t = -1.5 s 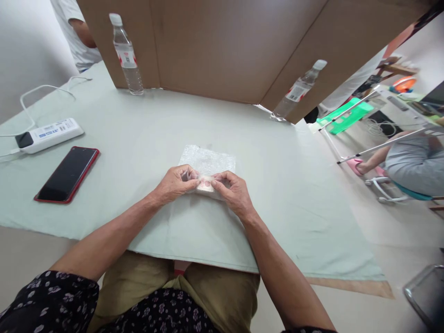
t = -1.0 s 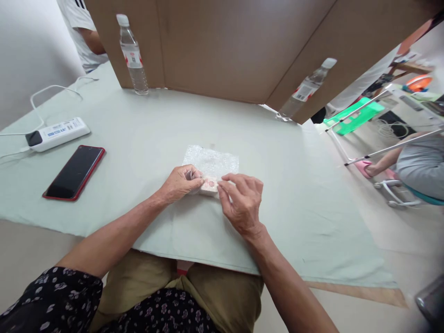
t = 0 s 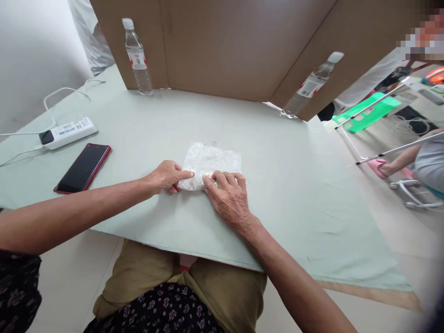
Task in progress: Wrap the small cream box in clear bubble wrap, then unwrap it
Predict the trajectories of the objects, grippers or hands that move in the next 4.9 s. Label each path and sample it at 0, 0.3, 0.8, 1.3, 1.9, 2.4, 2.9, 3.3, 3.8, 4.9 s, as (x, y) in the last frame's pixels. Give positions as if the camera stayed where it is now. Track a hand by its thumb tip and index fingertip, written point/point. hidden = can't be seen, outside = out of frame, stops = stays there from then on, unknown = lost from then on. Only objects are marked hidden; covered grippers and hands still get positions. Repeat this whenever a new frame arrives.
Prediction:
small cream box: (207, 180) (207, 180) (209, 181) (214, 182) (217, 187) (214, 185) (213, 181) (213, 182) (216, 181) (215, 191)
clear bubble wrap sheet: (212, 166) (213, 165) (219, 166) (222, 169) (223, 173) (215, 170) (214, 166) (216, 171) (216, 166) (214, 191)
left hand: (197, 175)/(185, 176) (200, 177)/(191, 176) (205, 174)/(199, 172) (211, 181)/(215, 182) (212, 184)/(215, 184) (212, 184)/(215, 184) (214, 183)/(216, 170) (212, 186)/(217, 166) (213, 185)/(224, 177) (210, 188)/(209, 182)
right hand: (210, 185)/(204, 179) (211, 184)/(204, 178) (207, 190)/(205, 179) (233, 184)/(231, 180) (226, 183)/(240, 166) (215, 182)/(221, 165) (220, 185)/(209, 167) (221, 167)/(229, 163) (212, 163)/(218, 164) (211, 198)/(208, 182)

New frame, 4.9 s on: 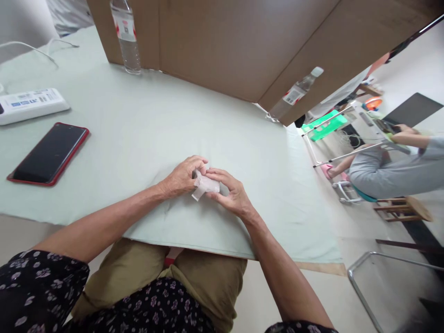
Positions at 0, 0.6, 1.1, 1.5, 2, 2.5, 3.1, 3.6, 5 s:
small cream box: (208, 185) (206, 178) (204, 182) (202, 188) (201, 189) (200, 186) stops
clear bubble wrap sheet: (207, 185) (207, 175) (206, 179) (203, 183) stops
left hand: (203, 182)/(203, 177) (204, 182)/(207, 174) (207, 180)/(205, 177) (208, 182)/(205, 180) (206, 183)/(206, 184) (205, 175)/(199, 182) (201, 170)/(191, 182) (200, 170)/(193, 181) (195, 178)/(200, 174)
right hand: (205, 192)/(202, 176) (210, 172)/(206, 172) (204, 186)/(207, 177) (205, 185)/(206, 182) (206, 165)/(207, 168) (207, 166)/(205, 167) (204, 185)/(200, 181) (203, 188)/(198, 181) (201, 194)/(207, 163)

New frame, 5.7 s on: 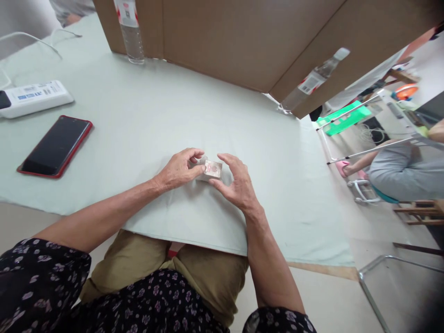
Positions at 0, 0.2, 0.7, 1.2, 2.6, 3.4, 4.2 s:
small cream box: (211, 170) (210, 171) (210, 171) (210, 170) (211, 187) (211, 188) (214, 179)
clear bubble wrap sheet: (210, 170) (210, 171) (210, 171) (210, 170) (214, 182) (221, 173) (217, 166)
left hand: (204, 168)/(204, 156) (204, 170)/(205, 157) (204, 174)/(207, 157) (204, 175)/(206, 154) (213, 179)/(213, 177) (213, 175)/(215, 172) (209, 169)/(204, 161)
right hand: (210, 179)/(215, 156) (215, 174)/(214, 163) (215, 174)/(213, 164) (218, 171)/(214, 168) (245, 156)/(238, 155) (236, 158)/(245, 148) (235, 163)/(233, 165)

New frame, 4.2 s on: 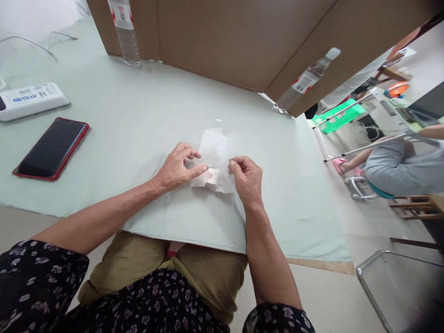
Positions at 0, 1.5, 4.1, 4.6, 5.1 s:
small cream box: (211, 178) (207, 169) stops
clear bubble wrap sheet: (214, 165) (214, 157) (209, 174) stops
left hand: (206, 168)/(201, 160) (199, 171)/(208, 160) (189, 175)/(189, 179) (187, 175)/(189, 179) (189, 173)/(194, 176)
right hand: (232, 161)/(230, 163) (226, 177)/(222, 180) unknown

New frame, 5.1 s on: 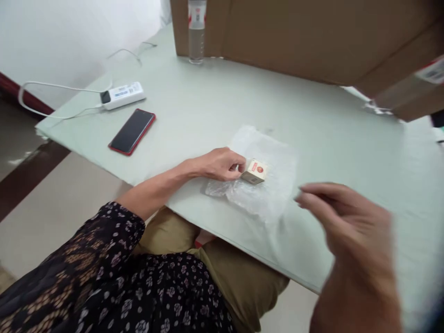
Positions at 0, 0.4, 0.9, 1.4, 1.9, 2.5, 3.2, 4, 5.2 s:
small cream box: (255, 172) (278, 168) (325, 177) (325, 177) (333, 179) (273, 172) (262, 173) (271, 174) (270, 175)
clear bubble wrap sheet: (255, 176) (251, 178) (256, 176) (255, 173) (257, 173) (257, 173) (257, 173) (262, 163) (265, 164)
left hand: (234, 172)/(238, 176) (238, 184)/(237, 178) (242, 182)/(245, 171) (237, 195)/(249, 165) (240, 183)/(248, 162) (238, 188)/(251, 154) (238, 188)/(251, 158) (257, 182)/(256, 170) (256, 169)/(246, 169)
right hand: (308, 203)/(310, 194) (270, 173)/(277, 155) (288, 173)/(297, 155) (261, 197)/(270, 169) (316, 177)/(339, 165) (258, 181)/(265, 161) (251, 181)/(257, 160) (272, 189)/(266, 190) (274, 172)/(273, 172)

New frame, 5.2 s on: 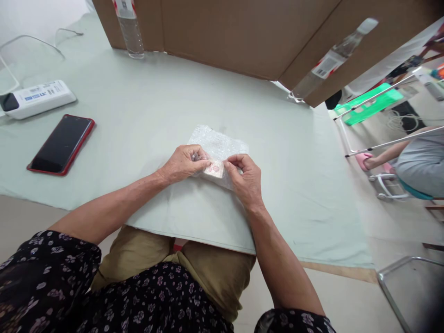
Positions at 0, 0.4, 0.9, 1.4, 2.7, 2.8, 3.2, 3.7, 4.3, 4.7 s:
clear bubble wrap sheet: (218, 157) (217, 153) (216, 153) (215, 153) (228, 154) (227, 158) (226, 162) (222, 159) (216, 152) (216, 152)
left hand: (211, 163)/(202, 164) (210, 163)/(203, 164) (193, 159)/(196, 151) (189, 160)/(180, 157) (210, 163)/(214, 163) (211, 163)/(215, 162) (213, 168)/(212, 170) (215, 169)/(212, 169) (213, 171)/(212, 172) (218, 168)/(215, 160)
right hand: (227, 163)/(227, 163) (214, 176)/(211, 169) (204, 177)/(207, 161) (205, 176)/(204, 161) (221, 178)/(217, 172) (234, 175)/(232, 170) (236, 175)/(248, 165) (229, 169)/(245, 151) (217, 169)/(230, 147) (222, 178)/(223, 146)

